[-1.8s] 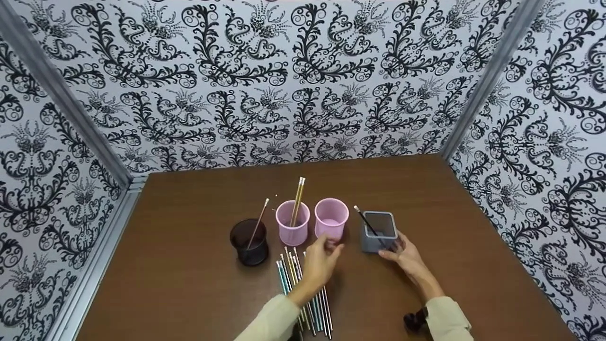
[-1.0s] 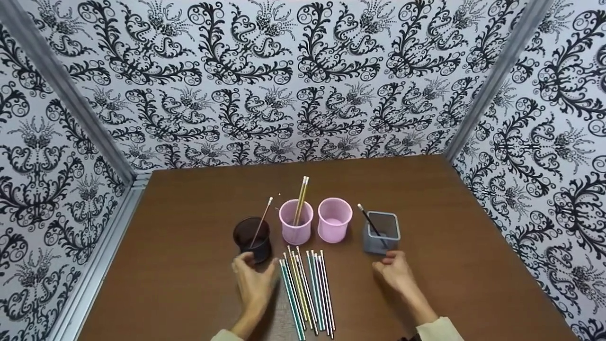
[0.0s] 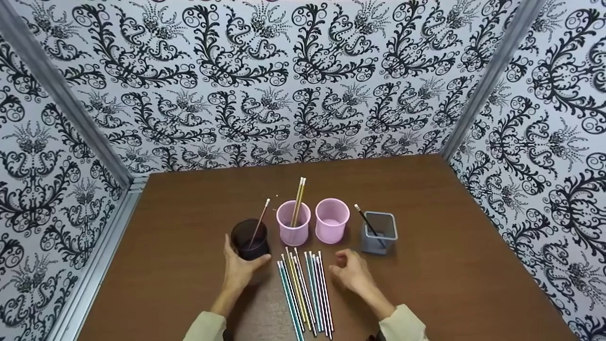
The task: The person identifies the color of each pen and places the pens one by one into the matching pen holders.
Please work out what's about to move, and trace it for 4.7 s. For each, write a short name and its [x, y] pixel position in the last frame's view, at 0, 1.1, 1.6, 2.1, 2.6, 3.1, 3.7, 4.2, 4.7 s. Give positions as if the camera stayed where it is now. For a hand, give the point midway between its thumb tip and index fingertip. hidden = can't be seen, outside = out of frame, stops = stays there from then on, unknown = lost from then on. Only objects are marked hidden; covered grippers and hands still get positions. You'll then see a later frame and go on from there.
red pencil: [326, 291] [327, 290] [329, 289] [319, 273] [292, 249] [274, 218] [266, 219] [265, 224] [261, 223]
right hand: [335, 264] [326, 269] [326, 266] [313, 249] [294, 222] [290, 197] [276, 202] [272, 212] [273, 212]

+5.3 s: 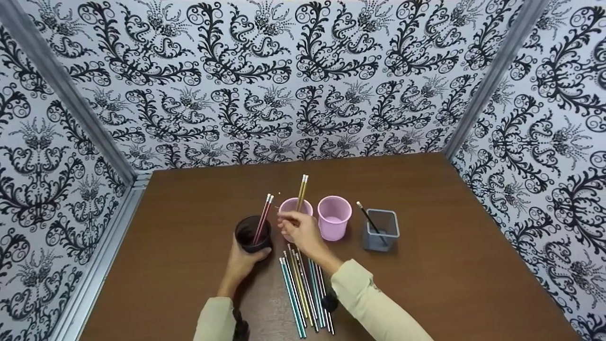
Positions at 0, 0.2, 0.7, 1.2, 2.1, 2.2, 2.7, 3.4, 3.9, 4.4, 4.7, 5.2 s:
yellow pencil: [298, 286] [298, 286] [298, 286] [298, 286] [298, 286] [298, 286] [299, 285] [299, 281] [302, 285] [293, 279] [290, 259] [296, 197]
left hand: [259, 239] [259, 240] [254, 250] [256, 264] [314, 282] [317, 283] [299, 278] [301, 282] [303, 284] [297, 288] [293, 261] [296, 207]
right hand: [282, 222] [285, 234] [298, 241] [311, 234] [305, 225] [303, 225] [300, 222] stops

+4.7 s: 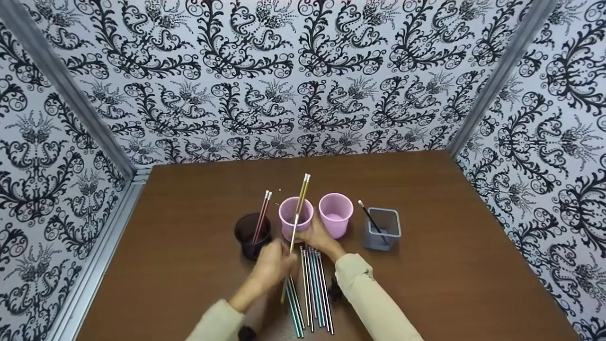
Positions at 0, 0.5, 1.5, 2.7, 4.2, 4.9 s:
yellow pencil: [290, 258] [296, 196] [301, 194] [301, 196] stops
left hand: [292, 260] [297, 205] [302, 204] [304, 210] [277, 272] [282, 274]
right hand: [299, 222] [298, 221] [302, 224] [304, 225] [334, 236] [337, 222]

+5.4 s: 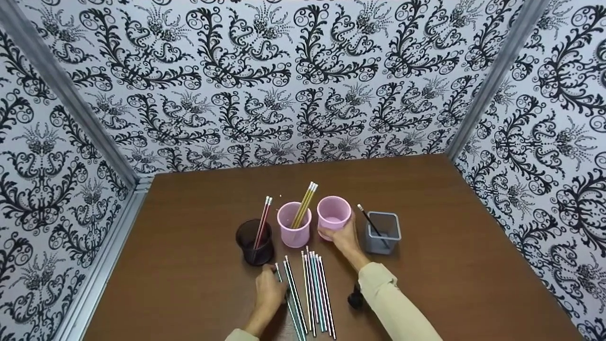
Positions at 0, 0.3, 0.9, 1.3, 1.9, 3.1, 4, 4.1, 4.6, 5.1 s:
teal pencil: [288, 301] [286, 301] [293, 284] [298, 246] [315, 189] [329, 200] [330, 208] [331, 208] [327, 203] [327, 203]
left hand: [280, 280] [281, 277] [300, 259] [305, 224] [321, 167] [330, 186] [332, 202] [332, 201] [330, 207] [303, 239]

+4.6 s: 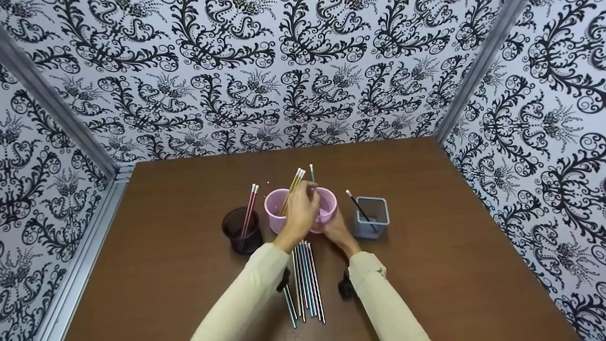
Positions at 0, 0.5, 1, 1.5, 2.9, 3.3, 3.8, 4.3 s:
teal pencil: [290, 308] [290, 308] [290, 308] [285, 293] [295, 238] [302, 198] [300, 182] [306, 194]
left hand: [318, 193] [291, 227] [277, 254] [278, 258] [302, 203] [299, 168] [292, 161] [300, 180]

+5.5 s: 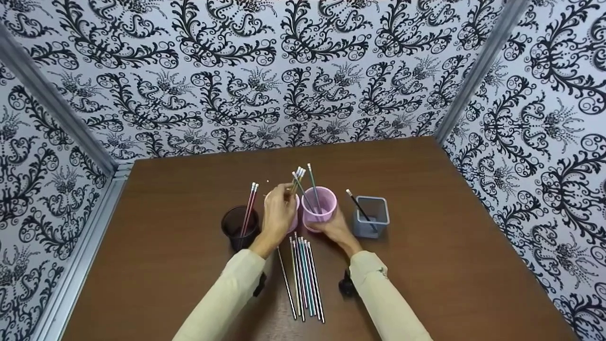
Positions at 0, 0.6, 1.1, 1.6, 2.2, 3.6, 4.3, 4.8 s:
black pencil: [286, 281] [286, 281] [286, 281] [286, 281] [286, 281] [282, 281] [306, 265] [332, 231]
left hand: [294, 194] [296, 222] [288, 255] [287, 271] [283, 271] [282, 267] [308, 254] [333, 220]
right hand: [318, 213] [318, 215] [321, 220] [331, 231] [381, 241] [374, 217] stops

